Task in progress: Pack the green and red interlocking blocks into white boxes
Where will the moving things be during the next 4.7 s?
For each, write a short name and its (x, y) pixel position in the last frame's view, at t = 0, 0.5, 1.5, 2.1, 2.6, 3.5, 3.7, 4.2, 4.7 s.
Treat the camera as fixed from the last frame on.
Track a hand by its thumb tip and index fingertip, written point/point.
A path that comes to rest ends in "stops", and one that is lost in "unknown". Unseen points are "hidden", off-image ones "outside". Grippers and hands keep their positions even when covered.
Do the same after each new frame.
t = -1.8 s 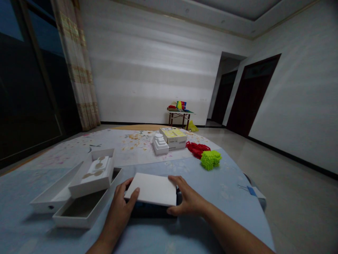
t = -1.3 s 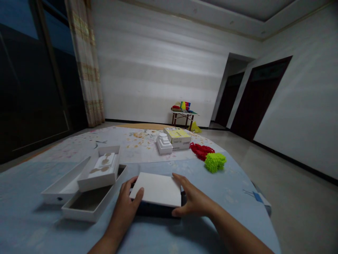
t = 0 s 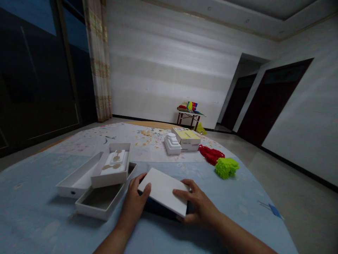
dark blue box with white top: (164, 194) (162, 158) (159, 147) stops
left hand: (149, 182)/(146, 174) (148, 183)/(140, 170) (151, 186)/(150, 178) (151, 185)/(151, 178) (151, 186)/(151, 179) (152, 186)/(152, 179) (152, 186)/(152, 179) (152, 186)/(152, 179) (152, 186)/(154, 184)
right hand: (181, 224)/(174, 192) (170, 175)/(170, 160) (158, 153)/(163, 146) (155, 152)/(162, 146) (156, 151)/(161, 144) (154, 152)/(159, 144) (153, 156)/(155, 144) (156, 154)/(154, 145) (156, 171)/(151, 166)

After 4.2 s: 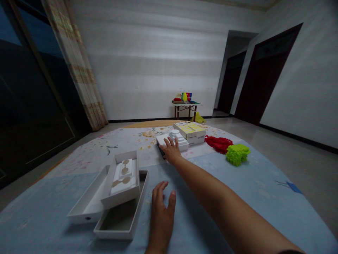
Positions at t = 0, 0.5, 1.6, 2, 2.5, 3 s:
shallow white box: (122, 179) (122, 179) (140, 171) (146, 169) (192, 187) (201, 196)
white packaging insert with cutouts: (124, 175) (124, 175) (142, 168) (147, 166) (193, 185) (200, 196)
right hand: (165, 154)/(160, 146) (170, 174)/(164, 170) (192, 180)/(186, 179) (193, 171)/(188, 171) (209, 182)/(198, 174) (208, 181)/(200, 173)

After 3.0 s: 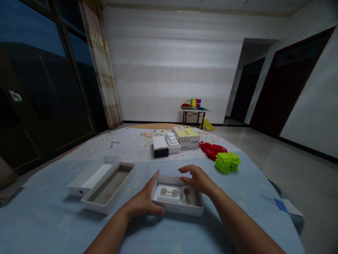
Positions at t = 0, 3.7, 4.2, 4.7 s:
shallow white box: (177, 195) (152, 195) stops
white packaging insert with cutouts: (177, 195) (173, 171) stops
stack of green interlocking blocks: (227, 162) (225, 160) (222, 164) (207, 180)
right hand: (181, 180)/(178, 173) (233, 149)/(229, 152) unknown

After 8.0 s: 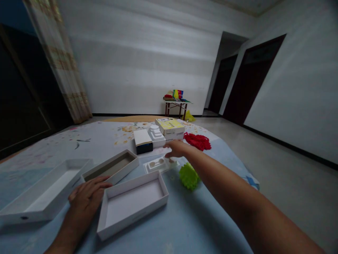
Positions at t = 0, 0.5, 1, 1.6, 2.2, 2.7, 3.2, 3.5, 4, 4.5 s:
small bunch of green interlocking blocks: hidden hidden hidden (188, 178) (134, 188) (120, 208) (121, 208) (114, 214) (117, 212) (117, 212)
right hand: (168, 156)/(166, 148) (202, 138)/(203, 137) (180, 164)/(171, 153) (196, 184)/(178, 173) (139, 206)/(122, 177) (127, 216)/(115, 186) (126, 209)/(129, 200) (121, 215)/(121, 199) (200, 175)/(189, 156) (203, 178)/(188, 165)

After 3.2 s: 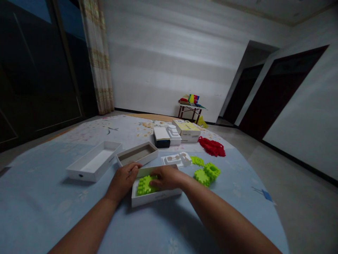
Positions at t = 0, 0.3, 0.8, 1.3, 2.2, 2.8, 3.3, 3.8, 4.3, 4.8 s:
small bunch of green interlocking blocks: (212, 171) (212, 171) (212, 171) (210, 170) (172, 171) (161, 181) (160, 184) stops
right hand: (151, 186)/(151, 181) (148, 189)/(146, 178) (215, 175)/(205, 156) (215, 179)/(202, 165) (177, 185)/(164, 164) (166, 191)/(155, 169) (165, 185)/(159, 178) (209, 171)/(205, 157) (216, 183)/(205, 167) (217, 183)/(208, 170)

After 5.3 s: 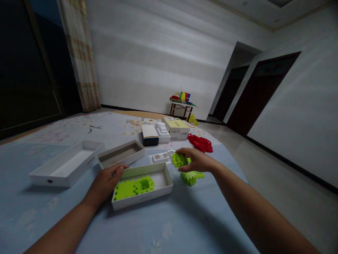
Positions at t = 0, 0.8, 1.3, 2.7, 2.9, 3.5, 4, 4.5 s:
small bunch of green interlocking blocks: (180, 160) (158, 178) (158, 182) (162, 182) stops
small bunch of green interlocking blocks: (190, 177) (190, 177) (190, 177) (189, 174) (188, 172) (189, 173) (181, 166) (161, 178)
right hand: (180, 172)/(175, 155) (164, 188)/(157, 172) (165, 189)/(159, 176) (187, 171)/(191, 164) (183, 178)/(188, 165) (188, 181)/(188, 166) (182, 177)/(178, 159) (165, 189)/(154, 169)

